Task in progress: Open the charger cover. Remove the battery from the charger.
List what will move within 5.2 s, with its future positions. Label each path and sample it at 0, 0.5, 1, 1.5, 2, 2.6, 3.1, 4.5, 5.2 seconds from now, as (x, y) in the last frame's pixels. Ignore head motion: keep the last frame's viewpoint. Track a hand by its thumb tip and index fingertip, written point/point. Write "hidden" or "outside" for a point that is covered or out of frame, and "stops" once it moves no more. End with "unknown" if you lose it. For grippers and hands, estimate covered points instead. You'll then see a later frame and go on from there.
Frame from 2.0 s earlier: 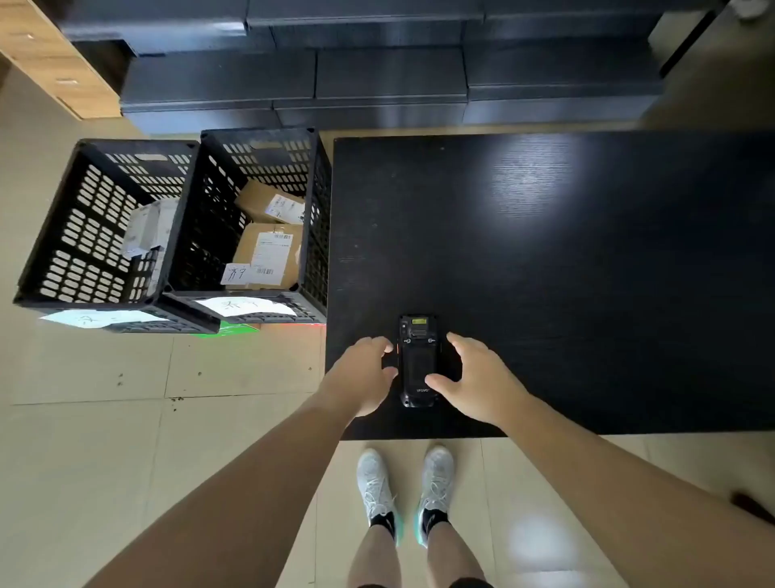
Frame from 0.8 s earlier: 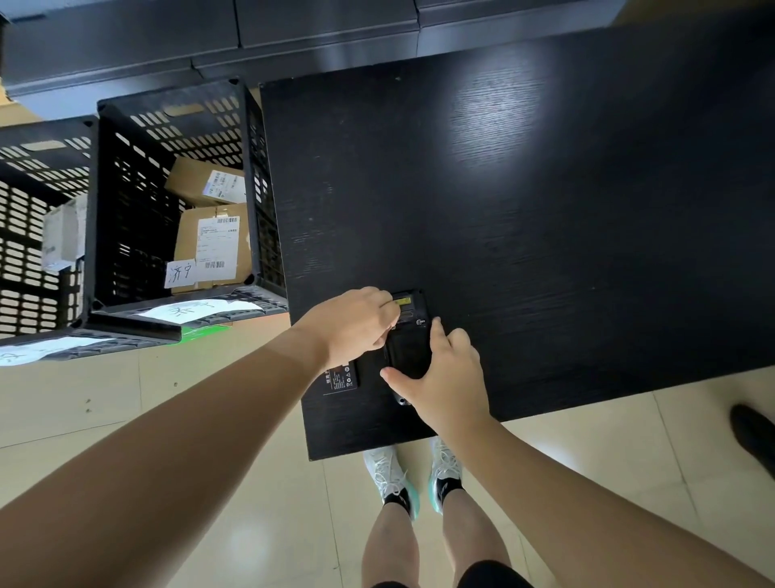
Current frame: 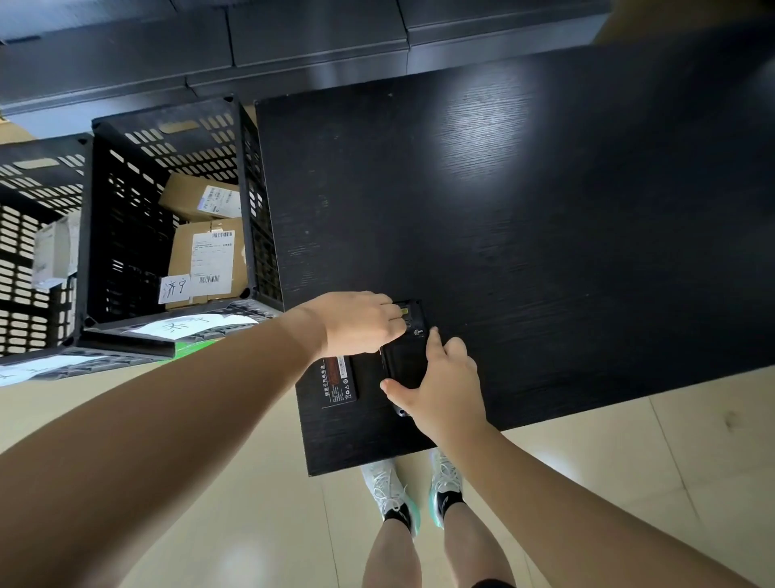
black battery cover: (407, 361) (407, 361) (407, 361) (407, 361) (407, 361) (407, 361) (407, 361) (399, 367) (416, 344)
left hand: (385, 327)/(398, 320) (384, 326)/(387, 325) (422, 361)/(370, 298) (427, 368)/(372, 304) (427, 369)/(372, 304) (426, 368)/(371, 303) (425, 369)/(370, 304) (412, 388)/(391, 347) (409, 360)/(388, 323)
right hand: (383, 375)/(438, 321) (383, 375)/(438, 321) (440, 335)/(436, 320) (420, 331)/(414, 328) (421, 327)/(410, 322) (421, 325)/(413, 320) (427, 319)/(408, 323) (413, 342)/(403, 335) (438, 350)/(440, 331)

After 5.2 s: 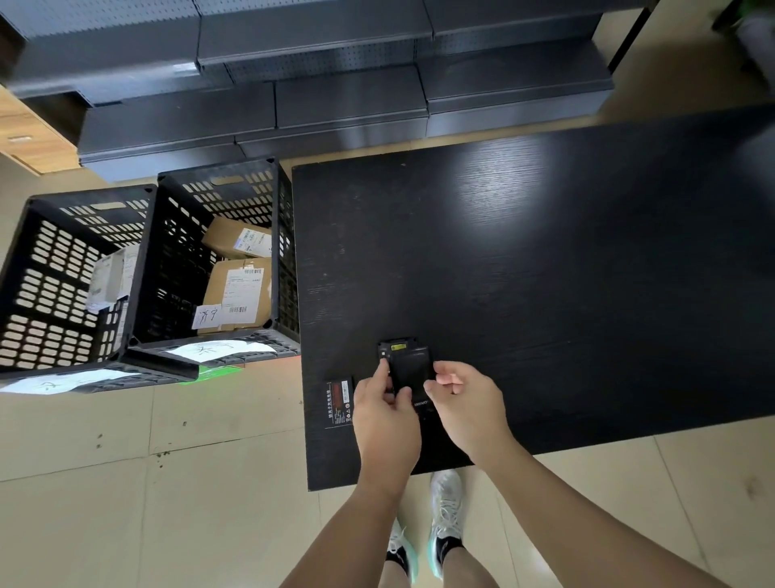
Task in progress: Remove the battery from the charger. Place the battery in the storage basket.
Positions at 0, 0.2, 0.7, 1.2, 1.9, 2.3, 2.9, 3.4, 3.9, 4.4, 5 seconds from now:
black battery cover: (412, 376) (461, 369) (490, 389) stops
black battery with red label: hidden (404, 398) (404, 398) (404, 398) (404, 398) (405, 396) (406, 395) (405, 394) (405, 399) (489, 336) outside
left hand: (402, 388)/(387, 355) (453, 381)/(437, 351) (483, 406)/(463, 375) (483, 404)/(464, 373) (391, 420)/(382, 390) (386, 440)/(377, 406) (394, 431)/(388, 403) (397, 410)/(392, 408) (396, 415)/(389, 405) (472, 359)/(462, 335) outside
right hand: (429, 381)/(432, 365) (474, 375)/(481, 358) (501, 398)/(509, 380) (504, 392)/(514, 373) (419, 417)/(421, 383) (425, 427)/(430, 394) (422, 413)/(425, 385) (418, 409)/(424, 392) (417, 418)/(421, 399) (507, 373)/(520, 337) outside

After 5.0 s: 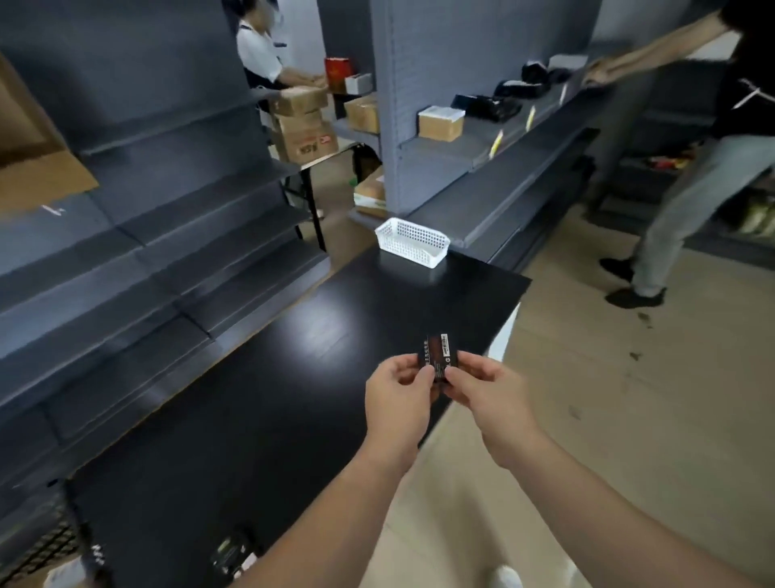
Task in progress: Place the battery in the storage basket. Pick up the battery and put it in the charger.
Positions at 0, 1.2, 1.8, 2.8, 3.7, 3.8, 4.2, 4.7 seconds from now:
black battery with red label: (437, 356) (585, 196) (499, 193) (433, 249) hidden hidden hidden hidden
left hand: (428, 370)/(424, 357) (581, 201)/(576, 199) (503, 194)/(499, 192) (433, 247)/(434, 248) (417, 253)/(408, 254) (422, 276)/(414, 278) (526, 521)/(511, 534) outside
right hand: (448, 372)/(451, 353) (593, 202)/(596, 192) (508, 197)/(504, 190) (440, 246)/(439, 248) (425, 230)/(418, 233) (423, 250)/(415, 254) (473, 434)/(461, 452) outside

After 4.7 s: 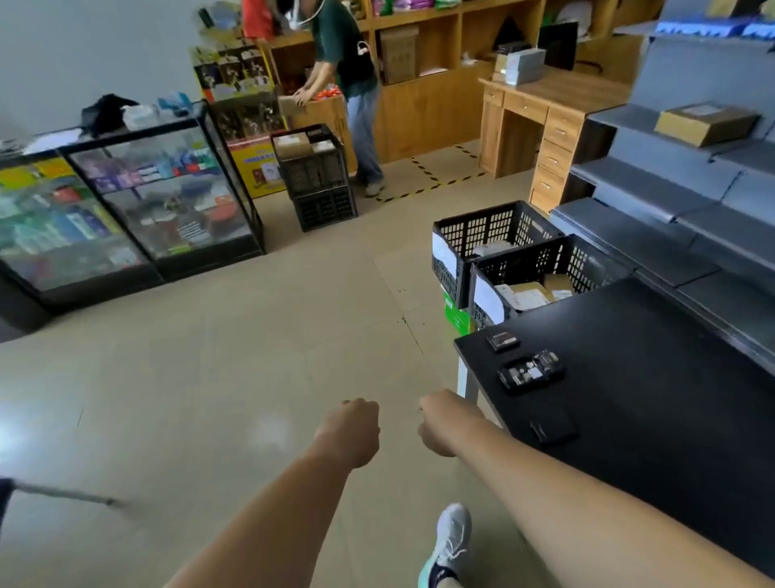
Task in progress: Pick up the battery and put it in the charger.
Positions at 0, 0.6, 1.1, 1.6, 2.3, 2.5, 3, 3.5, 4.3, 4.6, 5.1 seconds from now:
black battery with red label: (503, 342) (503, 342) (503, 342) (504, 343) (516, 346) (527, 363) (525, 376) (525, 376) (525, 377) (529, 368) (526, 370)
left hand: (374, 425)/(368, 420) (486, 313)/(487, 311) (495, 318)/(497, 322) (494, 326)/(498, 325) (507, 332)/(511, 329) (517, 348)/(521, 345) (517, 361)/(521, 359) (516, 360)/(521, 357) (515, 366)/(523, 354) (525, 358)/(538, 349) (543, 406)/(558, 407)
right hand: (436, 427)/(433, 427) (530, 324)/(536, 322) (505, 335)/(514, 343) (505, 335)/(511, 347) (516, 338)/(526, 344) (521, 354)/(533, 359) (517, 373)/(532, 372) (519, 379)/(533, 377) (522, 375)/(539, 382) (537, 382)/(550, 390) (560, 440)/(574, 445)

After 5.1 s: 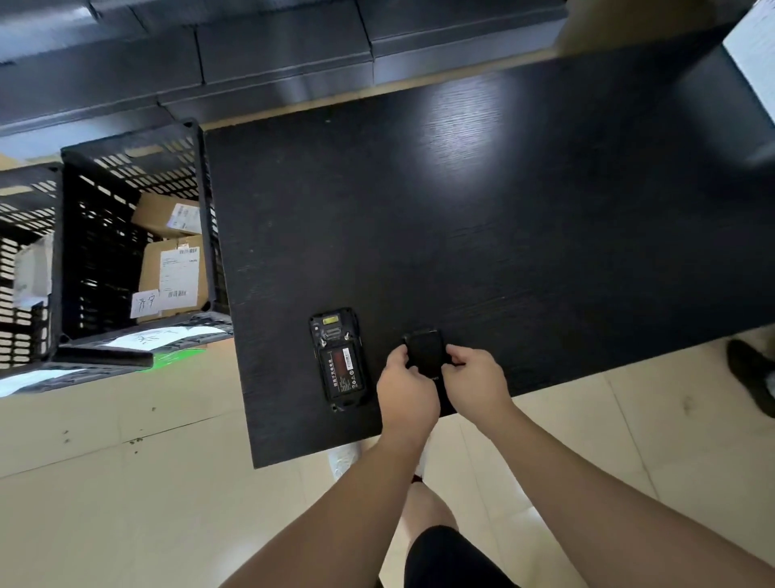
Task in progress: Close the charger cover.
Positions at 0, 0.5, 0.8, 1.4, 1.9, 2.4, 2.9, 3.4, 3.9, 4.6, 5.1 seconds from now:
black battery cover: (426, 353) (426, 354) (424, 355) (341, 366) (344, 372) stops
left hand: (411, 373)/(406, 346) (409, 365)/(398, 350) (411, 352)/(402, 344) (326, 365)/(314, 355) (329, 371)/(319, 361) (329, 372)/(317, 361) (327, 370)/(313, 356) (326, 372)/(314, 354) (322, 371)/(318, 355) (352, 383)/(332, 347) (352, 386)/(332, 350)
right hand: (450, 364)/(450, 343) (440, 358)/(448, 345) (433, 351)/(443, 343) (343, 363)/(355, 353) (352, 370)/(360, 361) (350, 369)/(359, 361) (353, 366)/(361, 354) (348, 368)/(354, 347) (351, 362)/(362, 347) (350, 336)/(350, 333) (345, 339)/(346, 333)

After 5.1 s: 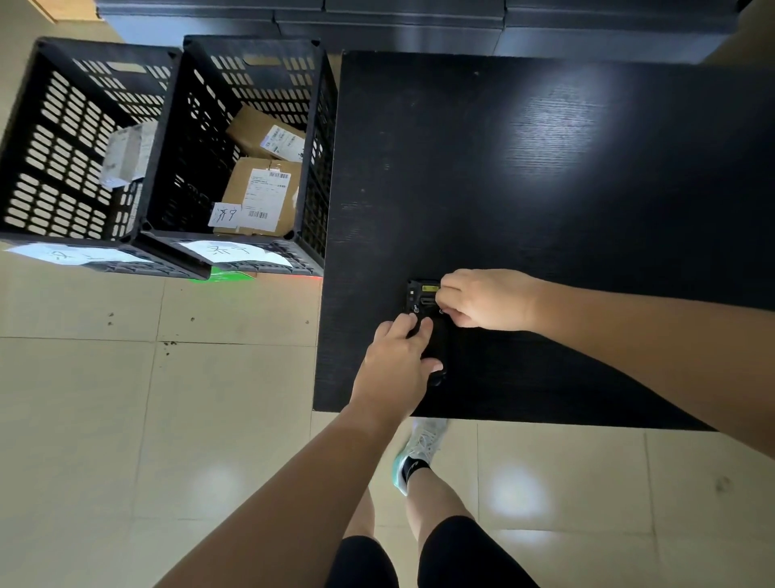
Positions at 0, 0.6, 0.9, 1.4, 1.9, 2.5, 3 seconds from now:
left hand: (436, 361)/(423, 318) (436, 359)/(425, 318) (422, 349)/(421, 318) (412, 302)/(406, 305) (413, 308)/(415, 303) (399, 304)/(404, 311) (408, 305)/(405, 307)
right hand: (446, 310)/(444, 304) (445, 309)/(447, 308) (435, 340)/(455, 323) (436, 339)/(454, 336) stops

